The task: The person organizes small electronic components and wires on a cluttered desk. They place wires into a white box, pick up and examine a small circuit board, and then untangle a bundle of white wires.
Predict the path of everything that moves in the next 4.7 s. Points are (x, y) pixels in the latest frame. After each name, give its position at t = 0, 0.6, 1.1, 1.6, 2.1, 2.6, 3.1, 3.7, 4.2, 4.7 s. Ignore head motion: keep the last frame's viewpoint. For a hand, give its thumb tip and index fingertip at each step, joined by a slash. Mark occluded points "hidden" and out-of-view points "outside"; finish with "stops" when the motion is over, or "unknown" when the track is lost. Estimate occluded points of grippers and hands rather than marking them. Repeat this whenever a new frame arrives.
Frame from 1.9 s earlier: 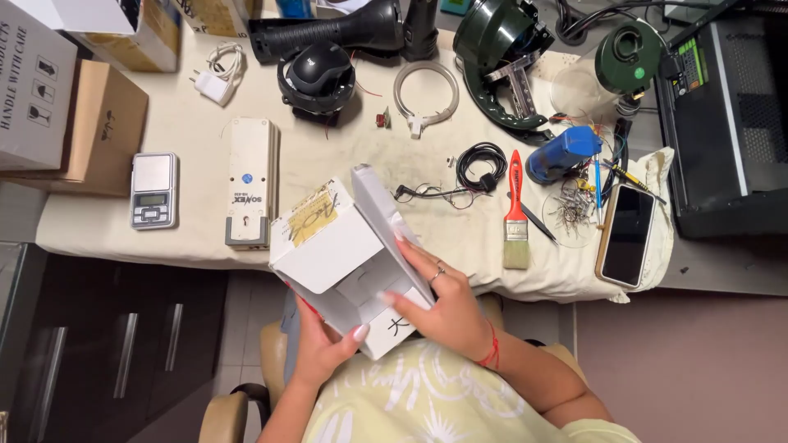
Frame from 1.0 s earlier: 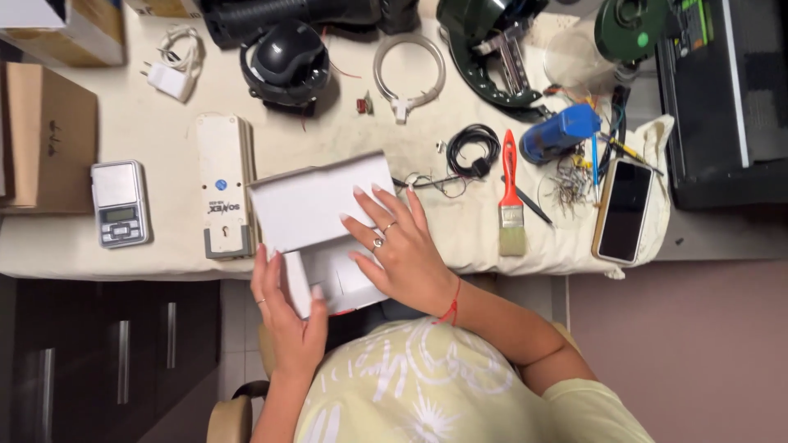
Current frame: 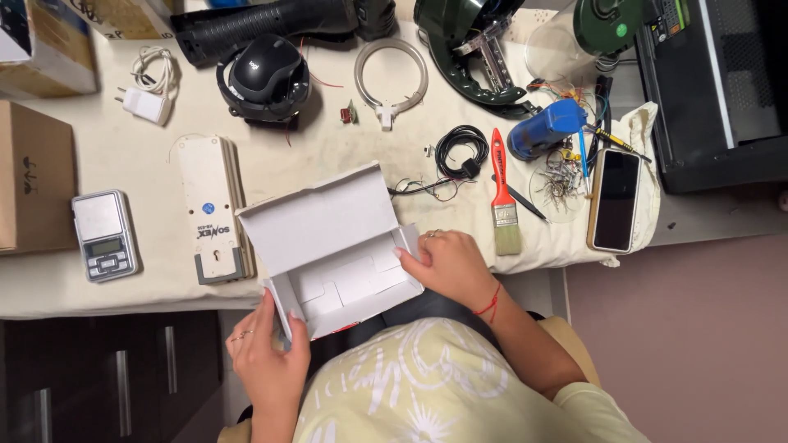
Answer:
white cardboard box: (332, 256) (333, 255) (341, 257) (304, 263) (310, 262) (327, 259) (325, 259) (323, 252) stops
looped red and black wire with connector: (446, 191) (446, 191) (446, 191) (446, 191) (447, 193) (451, 193) (391, 246) (390, 257) (365, 257) (365, 257)
left hand: (289, 317)/(269, 294) (297, 321)/(264, 280) (339, 337)/(302, 277) (299, 352)/(279, 317) (305, 353)/(285, 307) (323, 342)/(282, 291) (330, 337)/(288, 293) (333, 330)/(288, 290) stops
right hand: (400, 253)/(436, 269) (404, 249)/(431, 268) (475, 231)/(483, 256) (504, 234)/(503, 227) (451, 205)/(452, 203) (476, 199)/(470, 192) (400, 249)/(401, 248) (396, 248)/(393, 247) (413, 223)/(409, 210) (476, 165)/(484, 187)

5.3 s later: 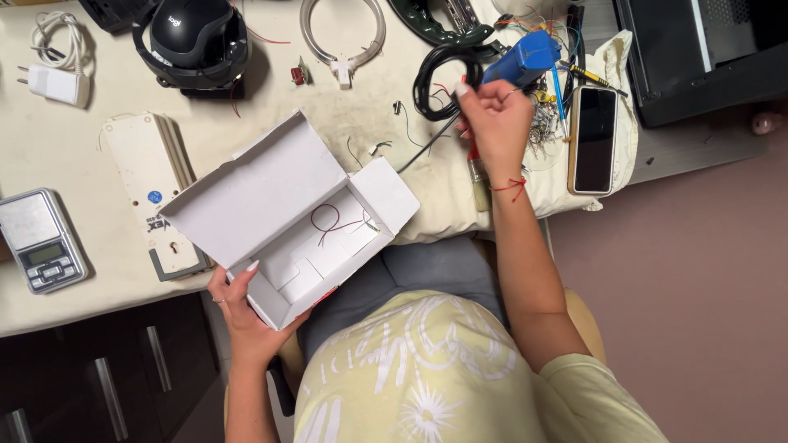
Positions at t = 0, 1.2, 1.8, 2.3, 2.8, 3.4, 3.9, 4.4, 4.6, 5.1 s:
white cardboard box: (286, 221) (290, 241) (293, 231) stops
coiled black cable: (446, 84) (338, 8) (341, 21) stops
short red wire: hidden hidden (440, 90) (434, 108) (363, 200) (363, 217) stops
left hand: (313, 309)/(252, 274) (309, 321)/(255, 291) (310, 320)/(257, 277) stops
right hand: (462, 89)/(468, 96) (366, 24)/(372, 39) (450, 96)/(445, 90) (428, 111)/(436, 107) (378, 202)/(370, 196) (468, 138)/(467, 129) (452, 146)/(451, 148) (463, 143)/(460, 142) (459, 149)/(456, 147) (427, 167)/(426, 150)

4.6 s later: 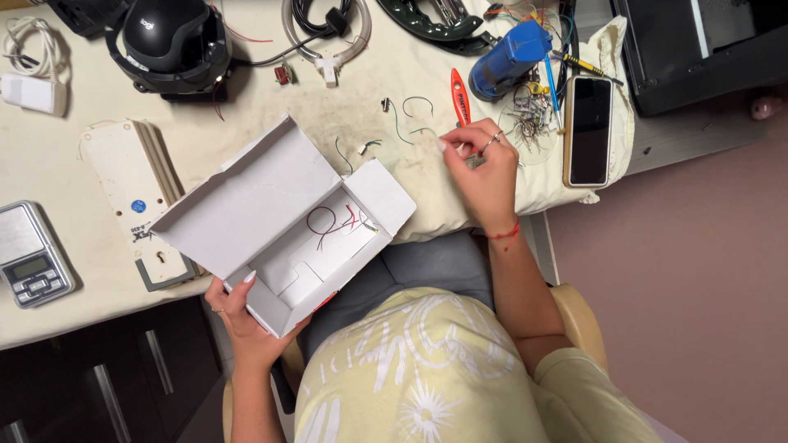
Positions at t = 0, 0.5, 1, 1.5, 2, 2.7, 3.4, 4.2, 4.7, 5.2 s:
white cardboard box: (282, 226) (282, 226) (283, 225) (284, 225) (285, 227) (285, 227) (286, 225) (282, 224) (187, 244) (188, 234)
curved black wire: (417, 101) (417, 101) (418, 100) (423, 100) (351, 189) (199, 267) stops
green wire with small dark component: (395, 119) (395, 119) (395, 119) (395, 119) (395, 119) (395, 119) (404, 120) (347, 219) hidden hidden
left hand: (311, 313)/(250, 281) (310, 312)/(249, 280) (311, 311)/(249, 279) (311, 311)/(252, 280) (311, 311)/(253, 280) (310, 311)/(252, 280) (316, 311)/(254, 284) (317, 309)/(259, 284) (287, 307)/(194, 311) (280, 291)/(188, 303)
right hand: (446, 143)/(443, 142) (413, 164)/(410, 146) (434, 116)/(438, 116) (442, 107)/(442, 112) (373, 188)/(376, 184) (421, 131)/(424, 128) (423, 134)/(428, 128) (361, 215)/(362, 215) (399, 151)/(405, 147) (384, 147)/(385, 143)

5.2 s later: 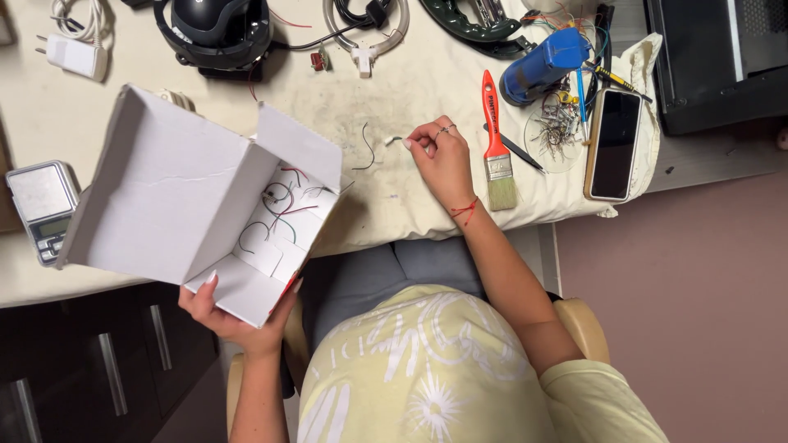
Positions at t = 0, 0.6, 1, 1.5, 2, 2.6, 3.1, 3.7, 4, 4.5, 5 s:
white cardboard box: (215, 209) (259, 201) (266, 202) (236, 194) (325, 190) (417, 146) (432, 132) stops
short wire with white connector: (396, 140) (381, 177) hidden hidden hidden hidden hidden hidden hidden hidden hidden
wavy black wire: (367, 148) (371, 156) (374, 161) (378, 168) hidden hidden hidden hidden hidden hidden hidden
thin red wire: (252, 90) (252, 90) (252, 90) (252, 90) (252, 90) (252, 90) (263, 91) (344, 136) (385, 158) (400, 170) (400, 170)
left hand: (299, 274)/(210, 276) (314, 279)/(248, 271) (317, 279)/(254, 273) (298, 279)/(229, 276) (340, 276)/(299, 234) (404, 237)/(367, 179) (268, 106)/(258, 97) (346, 143)/(344, 137) (385, 159)/(379, 136) (372, 114)/(379, 130) (331, 66)/(318, 47)
right hand: (411, 143)/(413, 139) (391, 179)/(401, 176) (413, 151)/(403, 150) (376, 167)/(380, 160) (491, 161)/(503, 166) (519, 177)/(520, 182) (472, 231)/(472, 229) (464, 219)/(463, 220) (463, 220)/(463, 222) (467, 207)/(464, 214) (465, 200)/(474, 216)

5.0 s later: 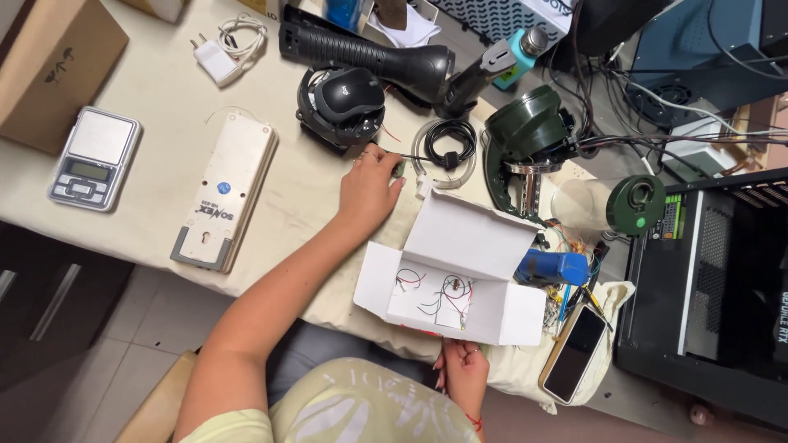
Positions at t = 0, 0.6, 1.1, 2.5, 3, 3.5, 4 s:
white cardboard box: (453, 273) (453, 273) (463, 268) (417, 282) (393, 302) (401, 307) (418, 286)
small circuit board: (396, 169) (425, 263) hidden (373, 295) stops
blue plastic flashlight: (553, 268) (553, 268) (553, 268) (553, 268) (558, 270) (514, 227) (498, 198)
left hand: (401, 180)/(399, 161) (419, 271)/(432, 268) (428, 272)/(428, 279) (376, 333)/(375, 335) (345, 368)/(344, 364) (352, 369)/(349, 368) (374, 352)/(370, 350)
right hand: (446, 338)/(447, 357) (446, 346)/(442, 351) (446, 346)/(443, 350) (525, 390)/(513, 392) (546, 273)/(596, 264) (503, 236)/(546, 212) (485, 217)/(532, 184)

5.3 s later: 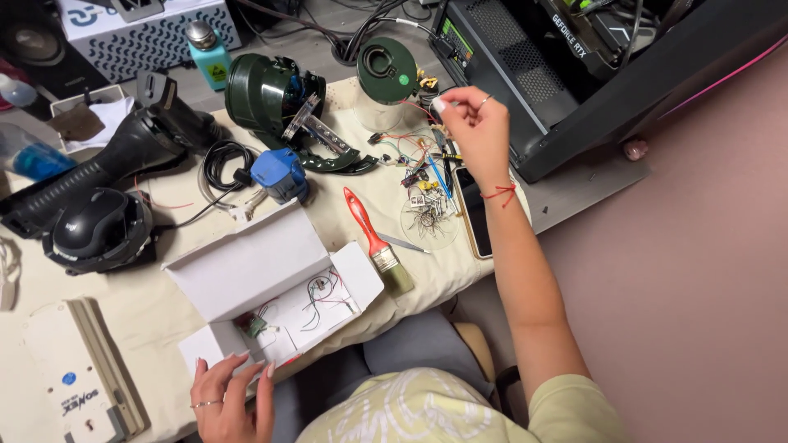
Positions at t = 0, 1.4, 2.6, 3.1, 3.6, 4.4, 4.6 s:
tangled bundle of thin colored wires: (421, 129) (388, 168) (406, 170) (409, 171) (411, 175) stops
left hand: (267, 366)/(263, 369) (373, 195)/(363, 152) (397, 190)/(387, 159) (384, 201)/(392, 198) (416, 214)/(413, 195) (399, 201)/(397, 191) (393, 202)/(395, 194)
right hand: (438, 104)/(438, 103) (404, 160)/(401, 156) (422, 149)/(424, 143) (432, 148)/(431, 143) (430, 169)/(429, 142) (412, 184)/(415, 166) (428, 179)/(425, 150)

